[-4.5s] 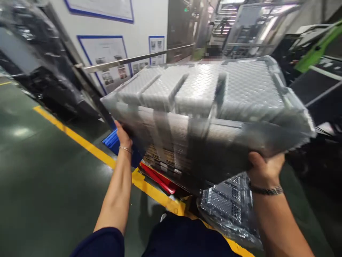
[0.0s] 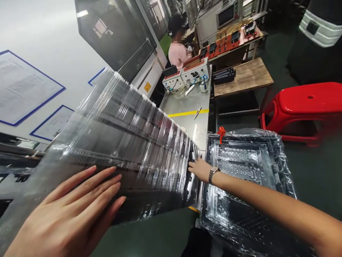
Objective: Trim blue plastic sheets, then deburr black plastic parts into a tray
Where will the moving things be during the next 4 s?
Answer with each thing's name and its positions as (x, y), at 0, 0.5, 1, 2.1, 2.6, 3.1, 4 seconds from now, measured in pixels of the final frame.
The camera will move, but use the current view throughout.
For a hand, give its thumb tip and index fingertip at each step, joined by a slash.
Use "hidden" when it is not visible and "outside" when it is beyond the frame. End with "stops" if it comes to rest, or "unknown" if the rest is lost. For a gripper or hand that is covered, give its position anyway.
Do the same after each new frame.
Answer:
stack of clear plastic trays: (115, 153) (123, 143) (129, 140) (126, 154) (117, 183) (119, 186) (152, 136)
right hand: (194, 172)/(191, 173) (197, 171)/(195, 173) (197, 177)/(196, 172) (224, 150)/(222, 155) (199, 172)/(187, 170) (186, 162)/(174, 159) (207, 151)/(201, 151)

